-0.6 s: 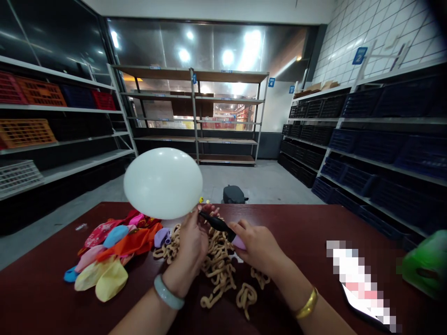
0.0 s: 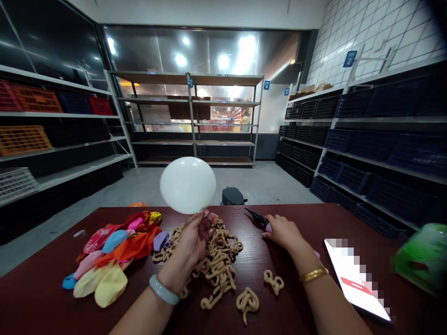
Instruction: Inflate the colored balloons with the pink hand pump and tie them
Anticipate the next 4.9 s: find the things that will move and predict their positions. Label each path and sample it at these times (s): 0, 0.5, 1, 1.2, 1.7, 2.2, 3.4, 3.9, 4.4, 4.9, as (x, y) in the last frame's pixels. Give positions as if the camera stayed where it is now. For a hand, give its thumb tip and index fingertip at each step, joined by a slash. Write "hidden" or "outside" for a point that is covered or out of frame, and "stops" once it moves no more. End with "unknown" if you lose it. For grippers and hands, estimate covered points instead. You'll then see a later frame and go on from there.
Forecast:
white balloon: (188, 185) (225, 202) (260, 191) (260, 192) (260, 193) (235, 182) (202, 181) (204, 182) (203, 186) (209, 184)
pink hand pump: (274, 230) (285, 241) stops
left hand: (207, 212)/(207, 214) (239, 240)/(235, 254) (243, 236)/(240, 250) (238, 229)/(238, 244) (241, 239)/(237, 244) (211, 213)/(210, 220) (198, 207)/(199, 212) (206, 212)/(205, 214) (209, 215)/(209, 215) (208, 213)/(209, 218)
right hand: (267, 232)/(267, 218) (235, 239)/(230, 240) (239, 229)/(236, 232) (239, 228)/(238, 232) (239, 227)/(241, 223) unknown

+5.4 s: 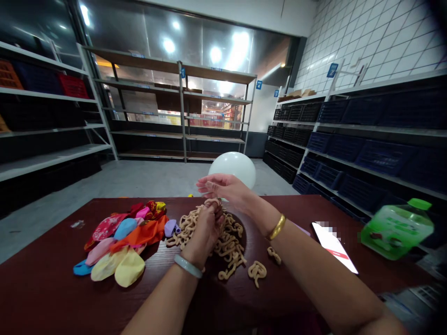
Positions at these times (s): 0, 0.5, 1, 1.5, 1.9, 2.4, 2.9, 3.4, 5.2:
white balloon: (233, 171) (242, 162) (247, 170) (251, 174) (253, 178) (246, 177) (243, 175) (242, 171) (246, 170)
left hand: (222, 202)/(216, 207) (231, 198)/(226, 204) (231, 206)/(225, 207) (235, 203)/(234, 205) (236, 206)/(236, 206) (234, 207)/(237, 208) stops
right hand: (207, 185)/(201, 185) (219, 204)/(211, 208) (235, 202)/(233, 204) (234, 212)/(233, 213) (237, 211)/(234, 210) (238, 209)/(237, 209) (240, 207)/(240, 209) (244, 204)/(241, 208) (244, 209)/(244, 207)

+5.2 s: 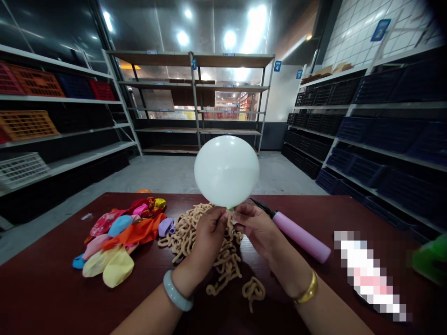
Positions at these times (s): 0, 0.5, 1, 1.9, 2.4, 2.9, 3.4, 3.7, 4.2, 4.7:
white balloon: (227, 171) (220, 178) (227, 175) (232, 169) (216, 170) (208, 180) (199, 191) stops
purple balloon: (166, 227) (166, 227) (166, 227) (166, 227) (166, 227) (181, 207) (197, 185) (213, 186) (230, 193) (230, 195)
left hand: (227, 214)/(232, 217) (239, 217)/(243, 224) (231, 213)/(234, 216) (222, 209)/(228, 209) (215, 208)/(222, 205) (209, 215)/(215, 209) (193, 196)/(182, 190) (201, 193)/(212, 198) (235, 222)/(232, 224) (224, 210)/(226, 211)
right hand: (233, 218)/(236, 215) (241, 203)/(242, 205) (231, 212)/(231, 210) (235, 187)/(235, 189) (205, 180)/(206, 177) unknown

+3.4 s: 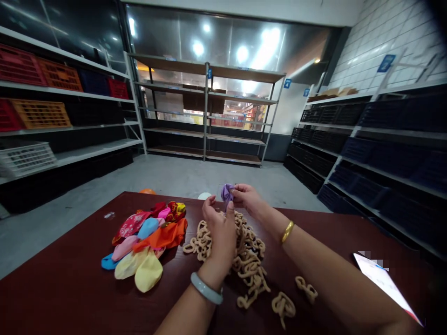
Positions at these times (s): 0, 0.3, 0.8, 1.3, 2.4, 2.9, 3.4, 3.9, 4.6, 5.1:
pink hand pump: hidden hidden hidden hidden (261, 226) (267, 229) (271, 229) (272, 232) (274, 239) (274, 239)
purple balloon: (227, 194) (243, 196) (259, 204) (258, 206) (205, 204) (215, 204) (222, 204) (220, 201) (225, 203) (226, 207)
left hand: (229, 204)/(216, 197) (236, 202)/(242, 208) (273, 234)/(267, 236) (260, 221)/(261, 222) (214, 198)/(216, 199) (232, 201)/(230, 202) (245, 205)/(243, 201) (243, 205)/(242, 203) (245, 205)/(244, 204) (249, 209)/(248, 210)
right hand: (229, 190)/(231, 192) (249, 191)/(248, 192) (266, 197)/(266, 200) (267, 203)/(264, 205) (260, 235)/(261, 218) (265, 238)/(265, 220) (267, 238)/(266, 219) (266, 243)/(262, 224) (269, 244)/(262, 235) (269, 243)/(263, 236)

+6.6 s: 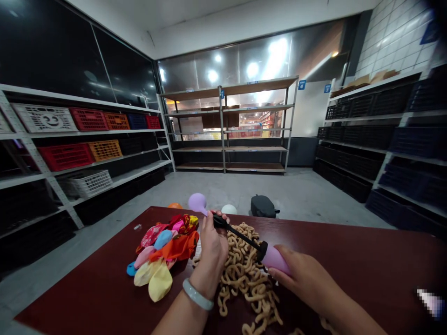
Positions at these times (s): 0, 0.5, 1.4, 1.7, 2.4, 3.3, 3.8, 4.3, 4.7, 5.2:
pink hand pump: (271, 257) (274, 252) (271, 258) (272, 256) (281, 260) (274, 251) (273, 250) (271, 251) (275, 253) (269, 254)
purple balloon: (198, 203) (214, 202) (205, 210) (224, 215) (194, 207) (176, 203) (209, 207) (191, 203) (190, 206) (210, 210)
left hand: (214, 211)/(215, 213) (231, 216)/(231, 210) (221, 217)/(223, 219) (242, 225)/(242, 227) (221, 211)/(219, 214) (201, 203)/(201, 208) (236, 218)/(235, 222) (215, 208)/(216, 213) (215, 209)/(215, 215) (241, 220)/(241, 227)
right hand: (272, 269)/(271, 253) (274, 265)/(273, 250) (273, 269)/(270, 255) (273, 268)/(272, 256) (280, 270)/(272, 252) (281, 266)/(274, 243) (276, 264)/(273, 243) (277, 266)/(271, 244) (281, 267)/(275, 243) (272, 266)/(269, 243)

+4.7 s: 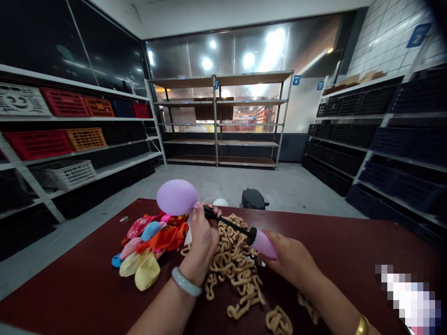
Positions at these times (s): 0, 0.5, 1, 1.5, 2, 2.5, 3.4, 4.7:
purple balloon: (177, 197) (198, 202) (157, 194) (198, 200) (161, 192) (193, 203) (176, 191) (192, 193)
left hand: (203, 201)/(204, 207) (228, 211)/(229, 218) (188, 195)/(190, 201) (231, 213)/(232, 218) (193, 197)/(194, 202) (224, 213)/(227, 218) (211, 202)/(210, 208) (229, 209)/(229, 212)
right hand: (265, 254)/(261, 233) (257, 254)/(255, 233) (263, 253)/(259, 232) (260, 254)/(256, 233) (262, 252)/(262, 234) (260, 253)/(260, 235) (264, 253)/(263, 236) (262, 257)/(266, 243)

